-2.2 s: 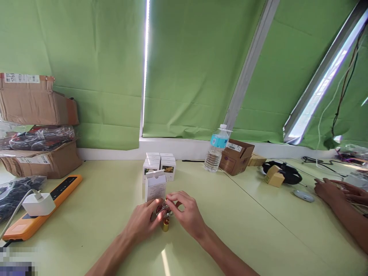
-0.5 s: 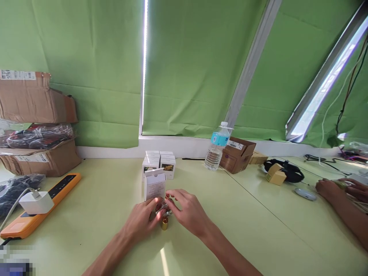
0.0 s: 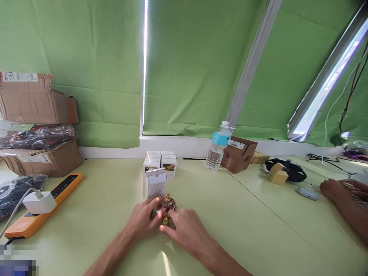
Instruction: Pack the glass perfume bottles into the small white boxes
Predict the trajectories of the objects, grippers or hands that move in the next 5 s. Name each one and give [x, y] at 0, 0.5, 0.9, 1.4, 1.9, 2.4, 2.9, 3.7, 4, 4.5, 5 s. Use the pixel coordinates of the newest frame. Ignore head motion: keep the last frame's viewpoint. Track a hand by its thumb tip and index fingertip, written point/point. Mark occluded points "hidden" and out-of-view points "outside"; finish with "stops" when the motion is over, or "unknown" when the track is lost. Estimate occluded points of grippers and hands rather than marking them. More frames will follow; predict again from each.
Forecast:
white perfume box with red flower picture: [156, 186] [156, 186] [156, 186] [156, 186] [156, 186] [156, 187] [157, 189] [165, 197] stops
glass perfume bottle: [166, 207] [166, 208] [164, 209] [161, 208] [163, 208] [160, 213] [160, 214] [169, 198] [168, 199] [166, 201] [166, 196]
gold perfume cap: [165, 221] [171, 195] [168, 197] [165, 197] [167, 197] [164, 212] [168, 215] [178, 201] [175, 200] [171, 197] [167, 194]
left hand: [162, 209]/[166, 204] [163, 209]/[166, 205] [163, 209]/[165, 206] [162, 210]/[164, 205] [151, 200]/[152, 191] [150, 187]/[150, 172] [152, 189]/[154, 179] [158, 201]/[161, 187] [160, 203]/[163, 189] [161, 206]/[165, 193] [158, 200]/[161, 190]
right hand: [163, 226]/[170, 226] [175, 197]/[174, 186] [170, 200]/[165, 192] [167, 202]/[165, 199] [163, 210]/[167, 207] [163, 219]/[160, 210] [164, 220]/[162, 209] [178, 201]/[173, 191] [174, 204]/[169, 196] [175, 200]/[168, 200] [179, 198]/[173, 192]

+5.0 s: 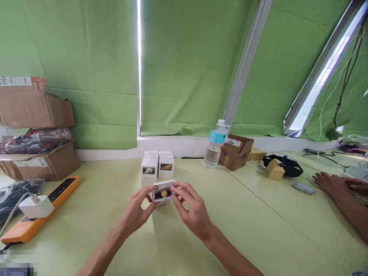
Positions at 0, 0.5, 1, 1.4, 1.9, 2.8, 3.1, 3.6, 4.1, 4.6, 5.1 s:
white perfume box with red flower picture: [163, 195] [163, 196] [166, 202] [164, 203] [165, 201] [165, 201] [169, 201] stops
left hand: [155, 200]/[158, 189] [157, 199]/[162, 196] [159, 195]/[157, 189] [155, 197]/[160, 192] [157, 198]/[162, 191] [160, 201]/[165, 193] [161, 203]/[167, 195] [163, 200]/[165, 197] [158, 198]/[162, 191] stops
right hand: [176, 197]/[169, 191] [176, 197]/[168, 193] [177, 192]/[180, 176] [174, 196]/[171, 186] [174, 196]/[172, 188] [179, 198]/[171, 189] [179, 199]/[172, 189] [180, 196]/[171, 190] stops

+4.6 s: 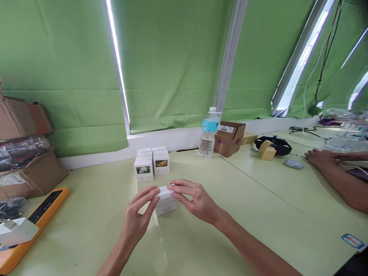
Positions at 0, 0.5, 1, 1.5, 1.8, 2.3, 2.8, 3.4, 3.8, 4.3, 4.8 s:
white perfume box with red flower picture: [166, 201] [166, 200] [165, 200] [166, 199] [167, 199] [167, 198] [171, 200] [165, 191] [159, 171] stops
left hand: [156, 199]/[160, 192] [157, 199]/[160, 192] [155, 201]/[160, 191] [157, 202]/[162, 191] [156, 201]/[162, 192] [160, 206]/[166, 193] [155, 202]/[166, 200] [149, 194]/[152, 202] stops
right hand: [175, 195]/[166, 188] [176, 193]/[166, 187] [175, 195]/[167, 185] [177, 193]/[168, 186] [177, 193]/[169, 187] [175, 197]/[169, 189] [168, 203]/[169, 178] [171, 194]/[162, 177] [163, 172]/[157, 160] stops

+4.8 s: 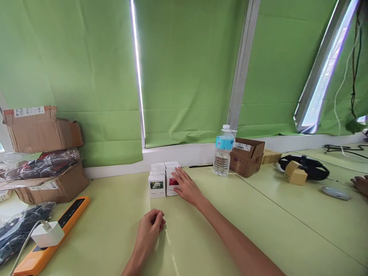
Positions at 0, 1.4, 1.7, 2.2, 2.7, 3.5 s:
white perfume box with red flower picture: [173, 185] [185, 208] [185, 209] [183, 207] [180, 209] [179, 210]
left hand: [165, 211]/[165, 220] [173, 225]/[169, 211] [176, 225]/[174, 214] [174, 215]/[173, 207] [166, 208]/[172, 206] [177, 213]/[174, 202]
right hand: [176, 187]/[172, 174] [191, 212]/[186, 202] [187, 205]/[184, 197] [191, 197]/[186, 198] [188, 199]/[183, 201] [186, 205]/[183, 199]

